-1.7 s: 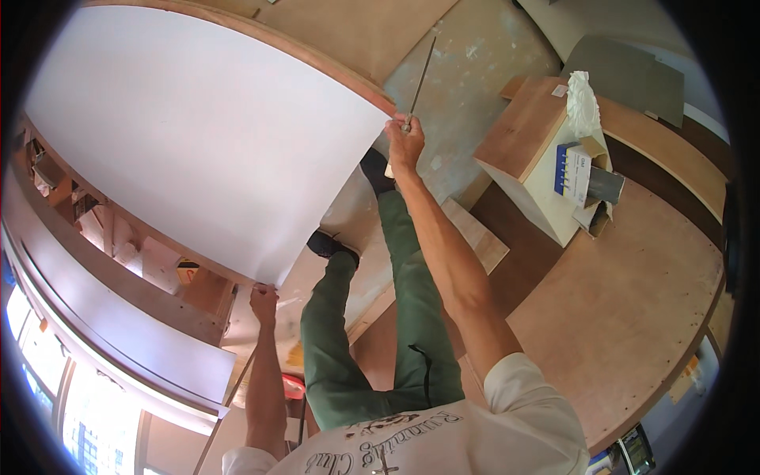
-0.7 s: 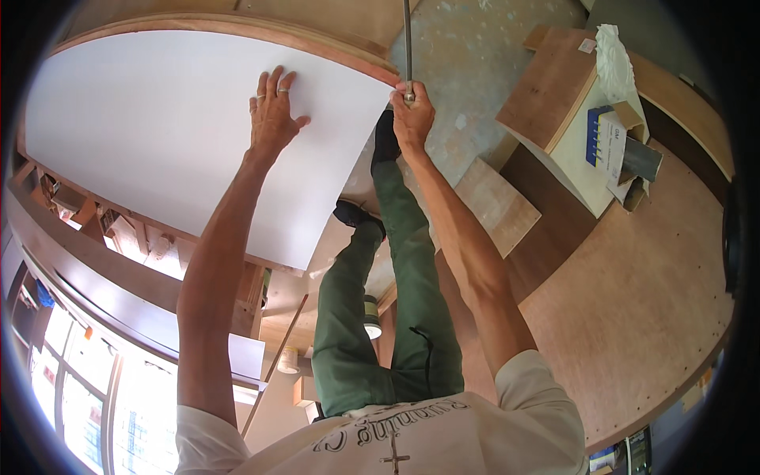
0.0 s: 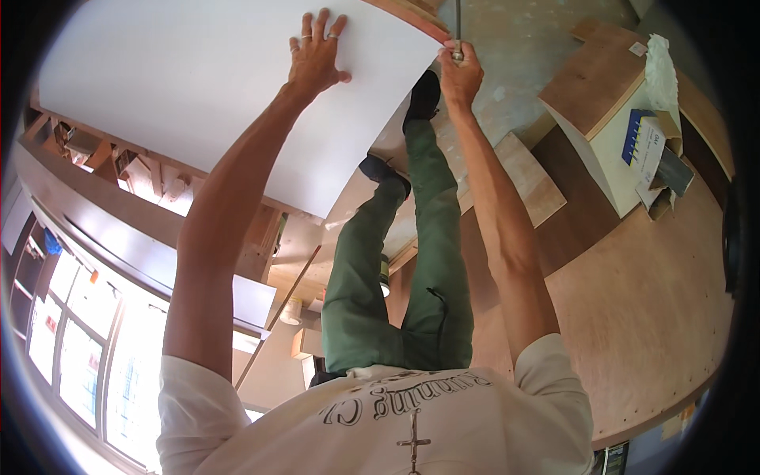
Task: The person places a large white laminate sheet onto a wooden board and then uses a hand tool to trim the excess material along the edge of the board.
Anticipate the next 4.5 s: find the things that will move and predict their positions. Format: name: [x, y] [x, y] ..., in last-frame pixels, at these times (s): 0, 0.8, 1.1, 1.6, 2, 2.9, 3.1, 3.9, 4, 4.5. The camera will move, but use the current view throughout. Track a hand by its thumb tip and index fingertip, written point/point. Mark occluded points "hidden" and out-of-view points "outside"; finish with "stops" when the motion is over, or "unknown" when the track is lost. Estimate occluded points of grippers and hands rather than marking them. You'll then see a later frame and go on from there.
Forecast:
metal file with wooden handle: [458, 33] [368, 153] [360, 152] [422, 133] [427, 91] [449, 78] [423, 72] [422, 78] [423, 82] [408, 86]
large white laminate sheet: [226, 83] [209, 71] stops
left hand: [346, 73]/[345, 17] [341, 72]/[335, 9] [335, 75]/[349, 17] [341, 76]/[379, 26] [336, 79]/[372, 27] [359, 77]/[400, 26] [331, 80]/[368, 29] [339, 77]/[376, 27] [340, 79]/[377, 29] [331, 78]/[367, 27]
right hand: [444, 48]/[448, 46] [349, 171]/[356, 173] [353, 173]/[357, 175] [424, 116]/[418, 118] [421, 89]/[432, 77] [432, 85]/[452, 74] [405, 82]/[430, 70] [406, 88]/[426, 76] [412, 86]/[432, 77] [393, 93]/[416, 80]

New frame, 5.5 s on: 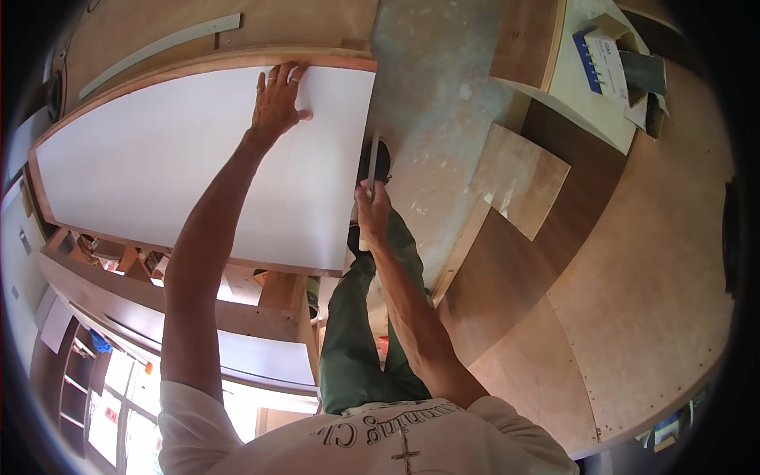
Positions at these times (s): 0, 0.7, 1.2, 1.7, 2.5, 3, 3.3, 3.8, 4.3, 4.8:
metal file with wooden handle: [372, 178] [363, 177] [370, 180] [390, 161] [380, 126] [360, 137] [361, 147] [374, 138] [365, 157] [362, 174]
left hand: [299, 114]/[301, 66] [302, 112]/[302, 64] [300, 109]/[303, 63] [310, 143]/[318, 94] [303, 159]/[304, 102] stops
right hand: [355, 188]/[360, 183] [352, 196]/[357, 192] [356, 197]/[360, 192] [375, 169]/[385, 155] [365, 130]/[381, 111] [357, 139]/[374, 118] [358, 151]/[375, 129] [367, 149]/[383, 130] [361, 164]/[378, 141] [356, 182]/[371, 160]

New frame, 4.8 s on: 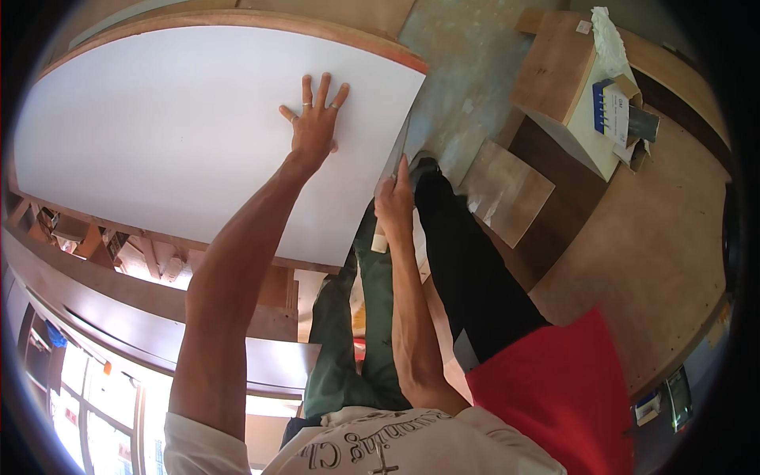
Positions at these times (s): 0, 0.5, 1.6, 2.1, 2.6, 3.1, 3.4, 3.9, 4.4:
metal file with wooden handle: [394, 170] [398, 174] [374, 200] [378, 202] [382, 206] [377, 189] [380, 190] [374, 216] [371, 218]
left hand: [332, 143]/[351, 86] [334, 143]/[354, 85] [332, 142]/[353, 84] [328, 143]/[349, 85] [332, 142]/[354, 84] [329, 141]/[350, 83] [329, 137]/[349, 93] [331, 192]/[353, 139] [340, 189]/[363, 137]
right hand: [389, 177]/[403, 157] [386, 179]/[401, 160] [375, 202]/[391, 181] [371, 214]/[389, 190] [371, 214]/[388, 191] [366, 196]/[373, 186] [365, 197]/[365, 188] [366, 226]/[381, 207] [367, 220]/[381, 201]

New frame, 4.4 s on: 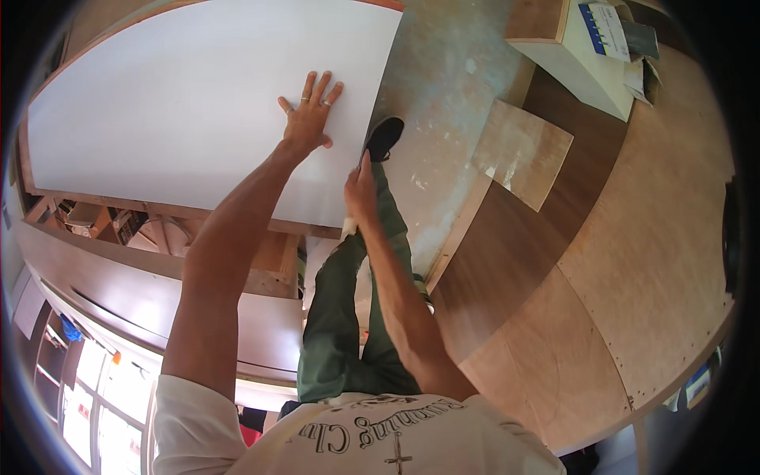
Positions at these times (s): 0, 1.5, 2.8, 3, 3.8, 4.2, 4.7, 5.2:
metal file with wooden handle: [360, 170] [351, 197] [351, 196] [355, 198] [353, 212] [344, 220] [349, 222] [341, 236]
left hand: [325, 144]/[340, 85] [322, 141]/[339, 85] [318, 140]/[332, 91] [326, 168]/[344, 126] [325, 182]/[342, 132] [323, 183]/[338, 133] [328, 180]/[346, 131] [323, 182]/[338, 132]
right hand: [355, 172]/[369, 151] [349, 198]/[362, 175] [341, 207]/[348, 195] [343, 208]/[351, 194] [347, 218]/[358, 197] [341, 229]/[351, 209] [343, 229]/[354, 208] [337, 242]/[347, 221]

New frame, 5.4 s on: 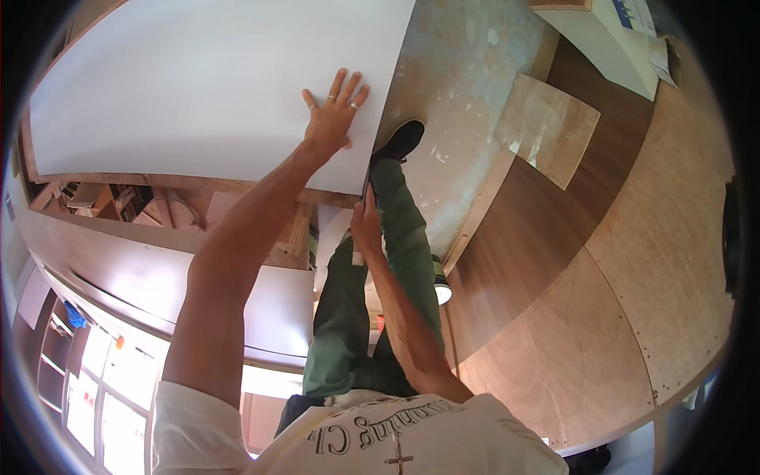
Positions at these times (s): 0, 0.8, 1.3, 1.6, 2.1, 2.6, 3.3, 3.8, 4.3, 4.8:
metal file with wooden handle: [365, 195] [352, 212] [358, 153] [370, 146] [395, 106] outside [406, 12] outside outside [401, 5]
left hand: [342, 145]/[362, 88] [339, 145]/[358, 90] [334, 149]/[352, 94] [335, 150]/[352, 95] [344, 143]/[362, 96] [323, 44]/outside [323, 46]/outside [325, 46]/outside [325, 27]/outside [349, 19]/outside
right hand: [357, 205]/[370, 183] [351, 218]/[363, 200] [358, 164]/[373, 145] [365, 152]/[380, 134] [387, 109]/[404, 91] [409, 0]/[419, 2] [402, 10]/[412, 4] outside outside [399, 7]/outside

